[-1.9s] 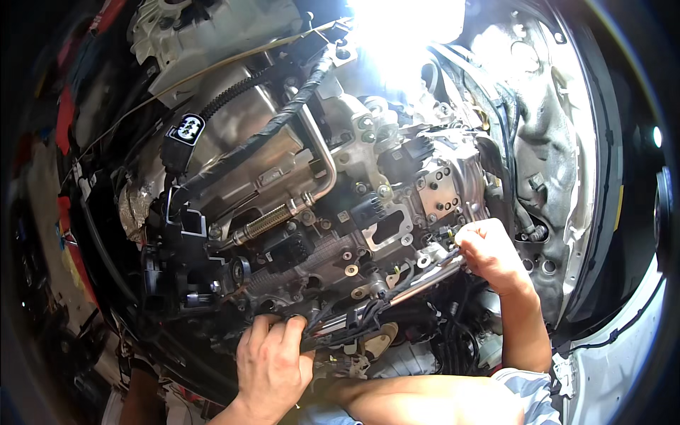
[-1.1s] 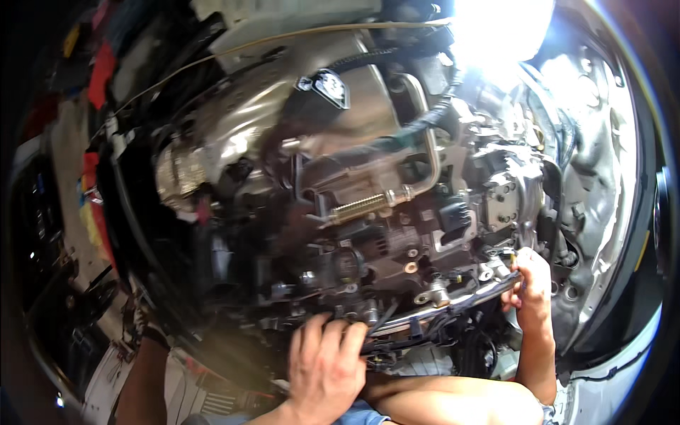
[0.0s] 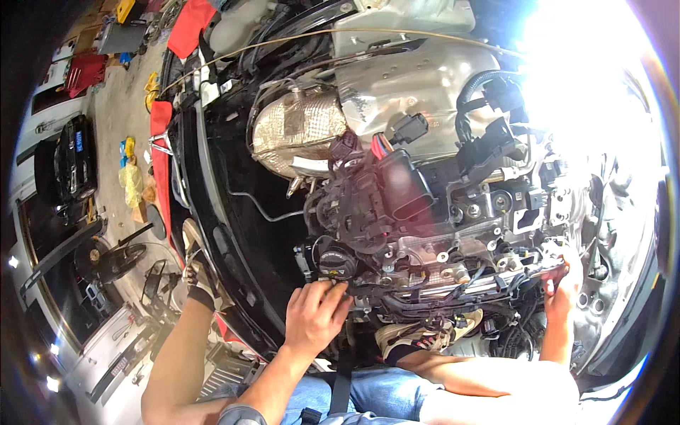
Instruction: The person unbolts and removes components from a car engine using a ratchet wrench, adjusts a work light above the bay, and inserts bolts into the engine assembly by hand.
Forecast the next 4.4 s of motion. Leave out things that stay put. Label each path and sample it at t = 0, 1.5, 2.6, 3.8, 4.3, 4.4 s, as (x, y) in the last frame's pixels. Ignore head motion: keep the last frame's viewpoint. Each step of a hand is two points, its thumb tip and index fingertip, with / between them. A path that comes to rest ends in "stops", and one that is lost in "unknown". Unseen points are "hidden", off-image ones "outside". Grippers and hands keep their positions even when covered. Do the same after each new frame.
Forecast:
ratchet wrench: hidden hidden hidden (187, 168) (146, 191) (142, 189)
socket extension bar: hidden hidden hidden (179, 141) (135, 174) (132, 173)
metal fuel pipe assembly: (457, 289) (527, 248) (521, 238) hidden hidden hidden
long thin metal bolt: hidden (577, 275) hidden (203, 135) hidden hidden
left hand: (344, 298)/(343, 288) (514, 259)/(529, 228) (507, 251)/(507, 220) (176, 146)/(174, 140) (148, 179)/(140, 164) (143, 178)/(135, 157)
right hand: (570, 255)/(560, 252) (568, 261)/(557, 264) (559, 259)/(560, 258) (200, 158)/(209, 147) (127, 188)/(140, 167) (120, 187)/(134, 166)

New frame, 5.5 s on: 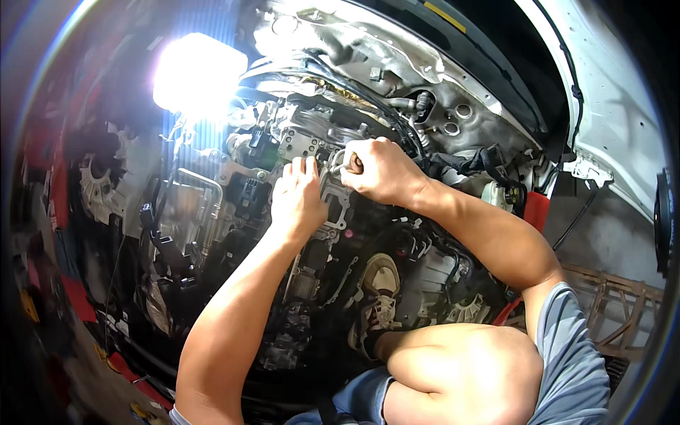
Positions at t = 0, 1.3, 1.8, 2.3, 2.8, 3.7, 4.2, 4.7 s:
ratchet wrench: (356, 163) (368, 161) (345, 155) (340, 160) (339, 158) (384, 167) (410, 207) (388, 186)
left hand: (315, 200)/(309, 160) (318, 189)/(332, 164) (328, 188)/(326, 168) (323, 190)/(332, 161) (332, 179)/(334, 153) (330, 173)/(331, 161) (346, 132)/(346, 157) (332, 171)/(335, 166)
right hand: (344, 174)/(355, 171) (361, 180)/(373, 171) (344, 172)/(348, 161) (341, 175)/(341, 161) (336, 168)/(341, 151) (350, 160)/(370, 175) (357, 167)/(359, 176) (343, 155)/(362, 182)

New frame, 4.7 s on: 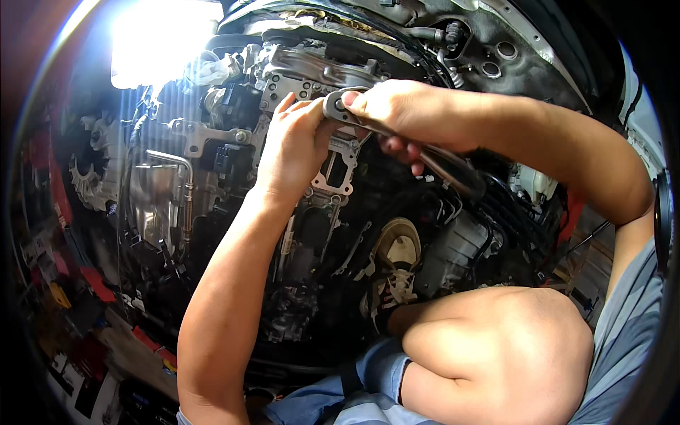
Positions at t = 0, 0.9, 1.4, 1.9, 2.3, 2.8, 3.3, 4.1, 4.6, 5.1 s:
ratchet wrench: (409, 143) (354, 107) (346, 106) (415, 144) (417, 147) (422, 165) (345, 116) (430, 31) (422, 93) (410, 154)
left hand: (334, 120)/(339, 114) (324, 122)/(332, 101) (331, 127)/(329, 108) (327, 125)/(327, 102) (325, 131)/(325, 104) (329, 127)/(327, 103) (325, 130)/(327, 107) (320, 132)/(323, 104) (320, 135)/(319, 107) (333, 133)/(329, 109)
right hand: (341, 102)/(374, 136) (329, 109)/(361, 120) (326, 108)/(370, 116) (319, 96)/(343, 126) (324, 92)/(346, 125) (326, 96)/(351, 124) (331, 109)/(355, 114) (321, 114)/(355, 108) (314, 101)/(343, 123) (335, 137)/(352, 140)

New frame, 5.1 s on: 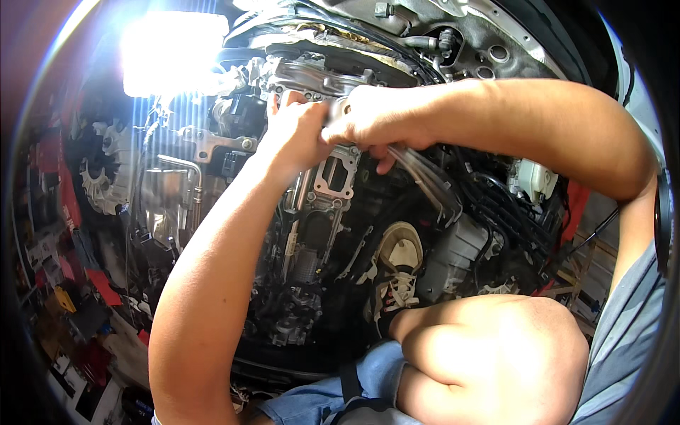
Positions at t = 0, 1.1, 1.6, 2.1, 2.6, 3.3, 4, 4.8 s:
ratchet wrench: (404, 157) (441, 142) (420, 166) (362, 118) (360, 114) (370, 118) stops
socket extension bar: hidden (358, 108) (348, 121) (347, 123) (348, 120) (351, 122) stops
left hand: (332, 141)/(328, 119) (336, 138)/(335, 114) (336, 141)/(341, 115) (341, 138)/(340, 119) (352, 132)/(341, 117) (353, 137)/(342, 122) (344, 136)/(343, 118) (346, 138)/(346, 116)
right hand: (332, 143)/(349, 146) (354, 137)/(351, 132) (362, 142)/(363, 140) (368, 127)/(365, 119) (372, 119)/(362, 113) (373, 126)/(369, 120) (375, 126)/(372, 120) (376, 131)/(373, 121)

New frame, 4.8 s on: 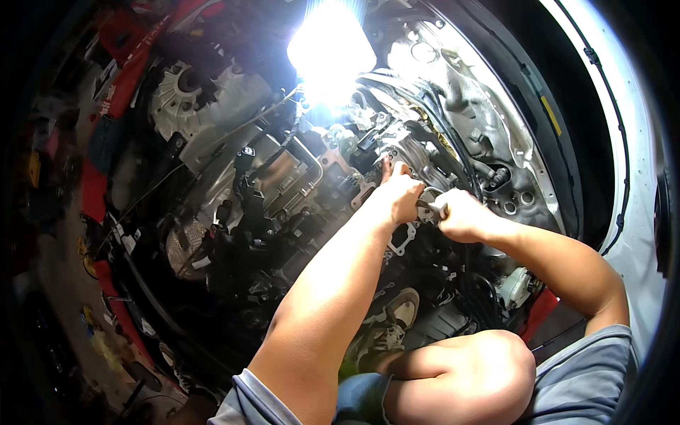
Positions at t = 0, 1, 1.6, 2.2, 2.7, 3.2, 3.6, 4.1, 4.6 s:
ratchet wrench: (439, 209) (420, 202) (454, 246) (471, 171) (440, 259) (429, 278) (372, 270) (364, 275) (364, 275)
right hand: (438, 219)/(439, 211) (438, 212)/(436, 209) (425, 220)/(422, 213) (437, 207)/(434, 202) (433, 194)/(415, 193) (458, 225)/(453, 224) (400, 246)/(407, 243) (428, 225)/(436, 216) (419, 212)/(420, 210)

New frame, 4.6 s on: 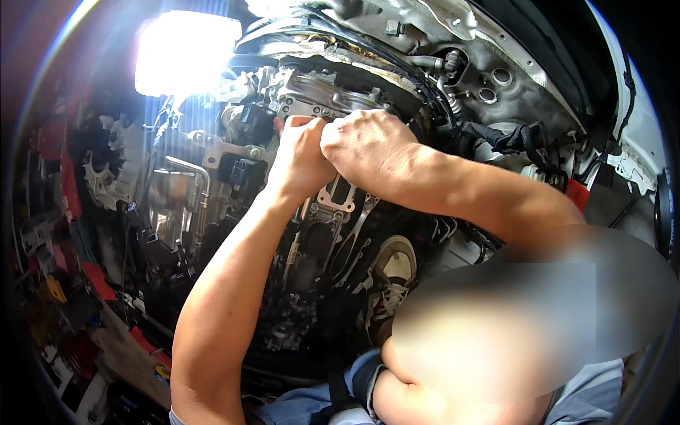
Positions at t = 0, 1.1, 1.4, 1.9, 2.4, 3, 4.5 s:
socket extension bar: hidden (350, 140) (343, 144) (340, 147) (338, 150) (357, 138) (372, 150)
left hand: (334, 151)/(330, 135) (328, 162)/(329, 142) (332, 166)/(328, 150) (341, 161)/(334, 141) (339, 157)/(333, 136) (339, 156)/(335, 135) (335, 152)/(333, 140)
right hand: (348, 152)/(351, 148) (328, 138)/(330, 138) (323, 151)/(326, 150) (342, 145)/(340, 143) (354, 120)/(340, 131) (397, 91)/(397, 124) (395, 150)/(384, 136)

